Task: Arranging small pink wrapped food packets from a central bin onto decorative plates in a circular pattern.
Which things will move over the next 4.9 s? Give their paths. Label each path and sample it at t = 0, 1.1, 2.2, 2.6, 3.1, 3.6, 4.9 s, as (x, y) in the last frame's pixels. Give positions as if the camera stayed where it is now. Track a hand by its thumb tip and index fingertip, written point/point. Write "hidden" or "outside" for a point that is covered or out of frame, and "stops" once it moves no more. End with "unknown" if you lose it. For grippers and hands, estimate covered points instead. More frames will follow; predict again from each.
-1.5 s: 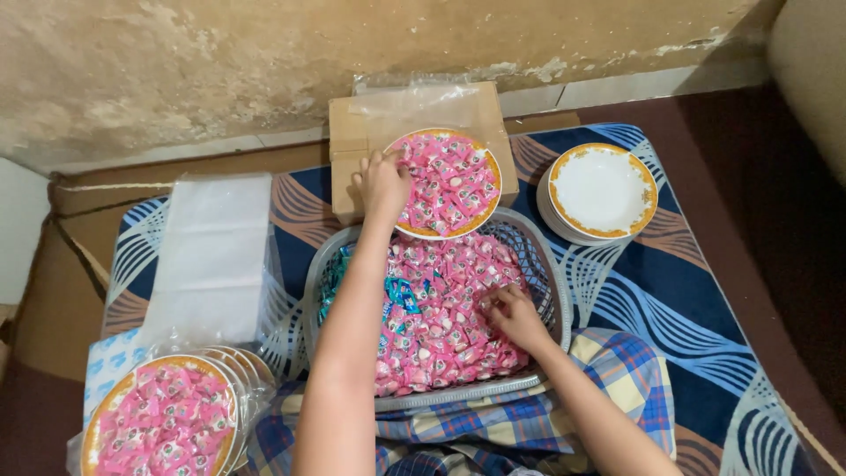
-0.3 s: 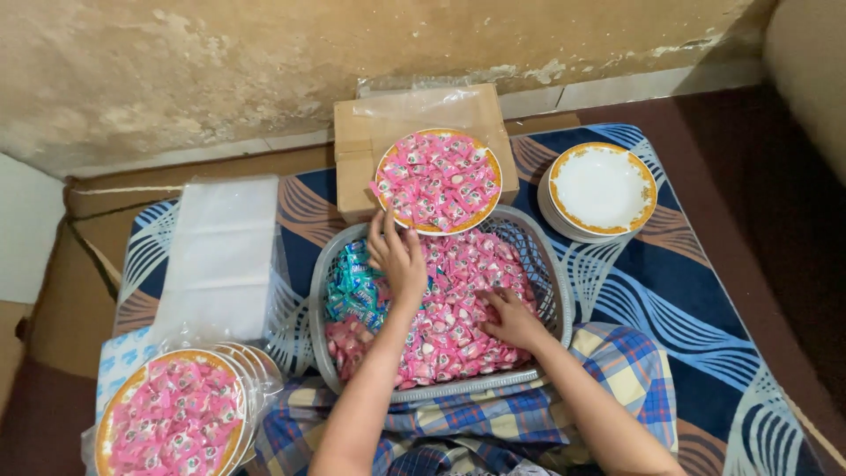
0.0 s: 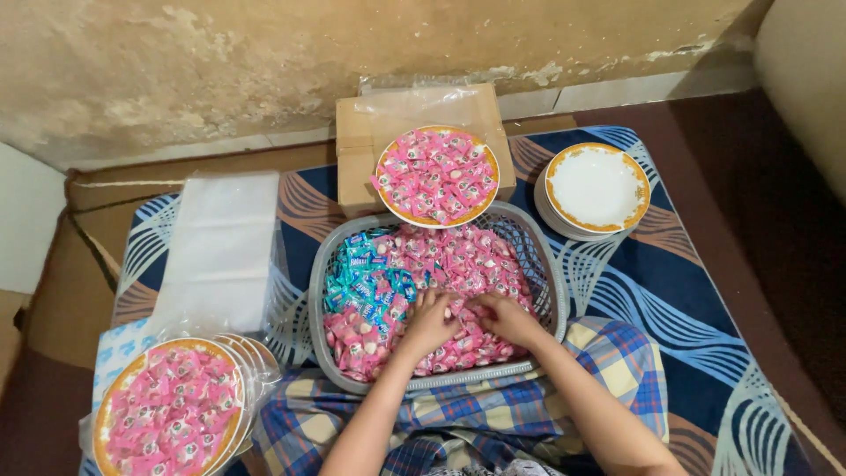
small pink wrapped packet: (449, 311) (417, 289) (417, 182) hidden hidden hidden hidden
small pink wrapped packet: (476, 312) (505, 286) (469, 197) hidden hidden hidden hidden
small pink wrapped packet: hidden hidden hidden hidden hidden (446, 303) (403, 288)
small pink wrapped packet: hidden hidden hidden hidden hidden (491, 293) (510, 281)
left hand: (458, 325)/(459, 299) (416, 303)/(404, 275) (419, 184)/(419, 167) (408, 247)/(397, 232) (459, 336)/(463, 316) (450, 313)/(451, 295) (412, 287)/(409, 278)
right hand: (480, 325)/(466, 306) (500, 288)/(501, 282) (473, 195)/(463, 184) (500, 222)/(506, 212) (476, 328)/(469, 307) (487, 299)/(481, 278) (499, 281)/(501, 270)

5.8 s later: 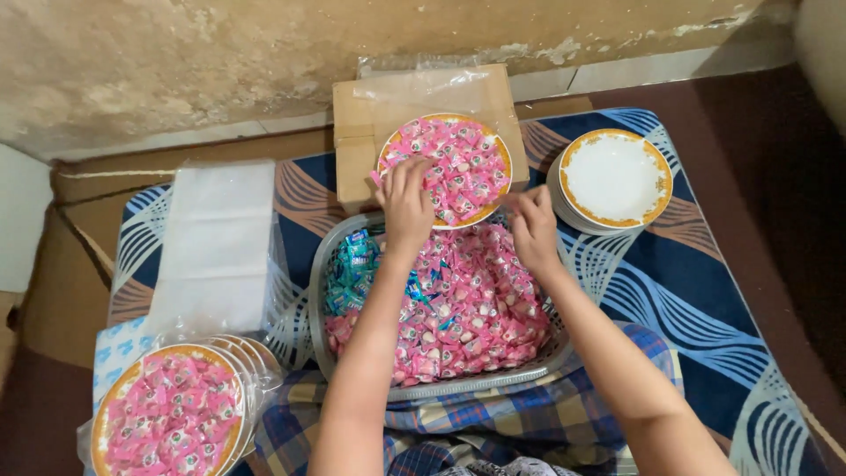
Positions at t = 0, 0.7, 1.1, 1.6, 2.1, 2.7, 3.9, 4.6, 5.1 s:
small pink wrapped packet: (510, 208) (510, 158) (499, 161) (499, 161) (499, 161) (499, 161) hidden hidden hidden
small pink wrapped packet: hidden hidden hidden hidden (435, 287) (423, 272) (412, 167) hidden hidden
small pink wrapped packet: hidden hidden hidden hidden (510, 298) (523, 284) (498, 164) (495, 147) (480, 131)
left hand: (421, 194)/(431, 166) (463, 319)/(461, 296) (459, 311)/(461, 295) (464, 319)/(466, 298) (442, 294)/(427, 280) (437, 281)/(425, 259) (424, 169)/(420, 157) (426, 252)/(426, 239) (456, 298)/(455, 278)
right hand: (514, 212)/(498, 199) (526, 161)/(535, 153) (515, 174)/(524, 165) (491, 315)/(486, 286) (490, 308)/(495, 290) (511, 299)/(522, 266) (481, 169)/(479, 156) (508, 134)/(493, 113) (494, 125)/(479, 104)

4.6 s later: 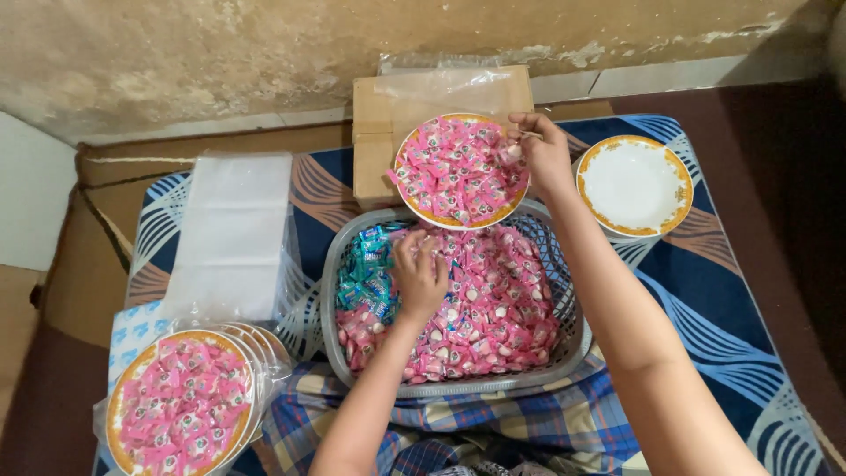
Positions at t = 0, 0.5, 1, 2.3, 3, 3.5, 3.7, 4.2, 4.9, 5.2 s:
small pink wrapped packet: (512, 152) (498, 135) (472, 142) hidden hidden hidden hidden hidden hidden hidden
small pink wrapped packet: hidden hidden hidden hidden (436, 312) (437, 302) (441, 307) (453, 313) (449, 314) (445, 307)
left hand: (437, 254)/(438, 241) (464, 302)/(465, 281) (462, 304)/(463, 281) (472, 319)/(474, 293) (451, 317)/(451, 308) (448, 313)/(446, 305) (458, 314)/(456, 308) (470, 320)/(463, 307) (467, 324)/(460, 311) (454, 312)/(459, 318)
right hand: (526, 139)/(511, 117) (512, 129)/(498, 108) (483, 155)/(455, 136) (495, 334)/(488, 302) (502, 325)/(505, 302) (518, 309)/(517, 297) (522, 308)/(518, 294) (514, 305)/(511, 304) (499, 324)/(503, 316) (503, 328)/(514, 306)

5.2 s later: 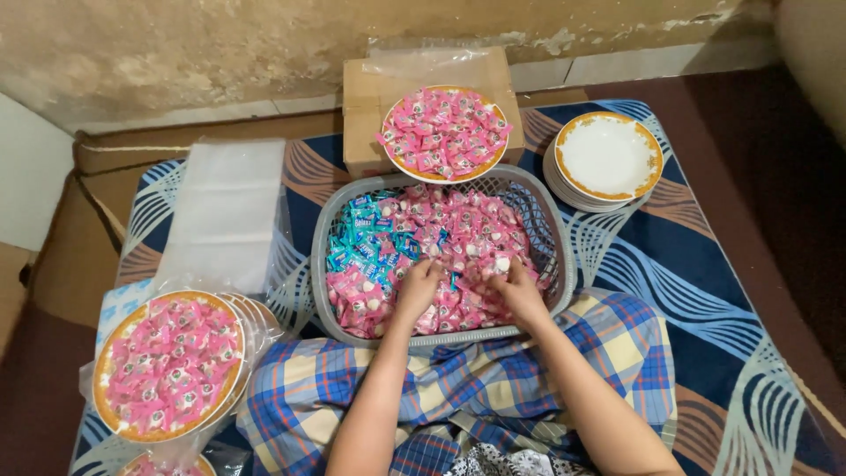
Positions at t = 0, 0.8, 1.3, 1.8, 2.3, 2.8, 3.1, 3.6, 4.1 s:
small pink wrapped packet: (500, 266) (495, 145) (492, 140) hidden hidden hidden hidden hidden hidden
small pink wrapped packet: (435, 266) (425, 253) (424, 241) (422, 167) (421, 177) (412, 138) (406, 143) hidden hidden
left hand: (443, 264)/(449, 273) (431, 258)/(430, 260) (423, 252)/(427, 256) (414, 140)/(415, 137) (439, 183)/(424, 166) (426, 131)/(414, 122) (376, 164)/(368, 156) (387, 126)/(377, 114) (413, 122)/(398, 105)
right hand: (491, 282)/(501, 264) (503, 153)/(500, 144) (518, 179)/(508, 165) (521, 231)/(514, 222) (506, 250)/(496, 241) (501, 256)/(494, 248) (502, 258)/(493, 250) (500, 137)/(509, 113) (465, 124)/(476, 105)

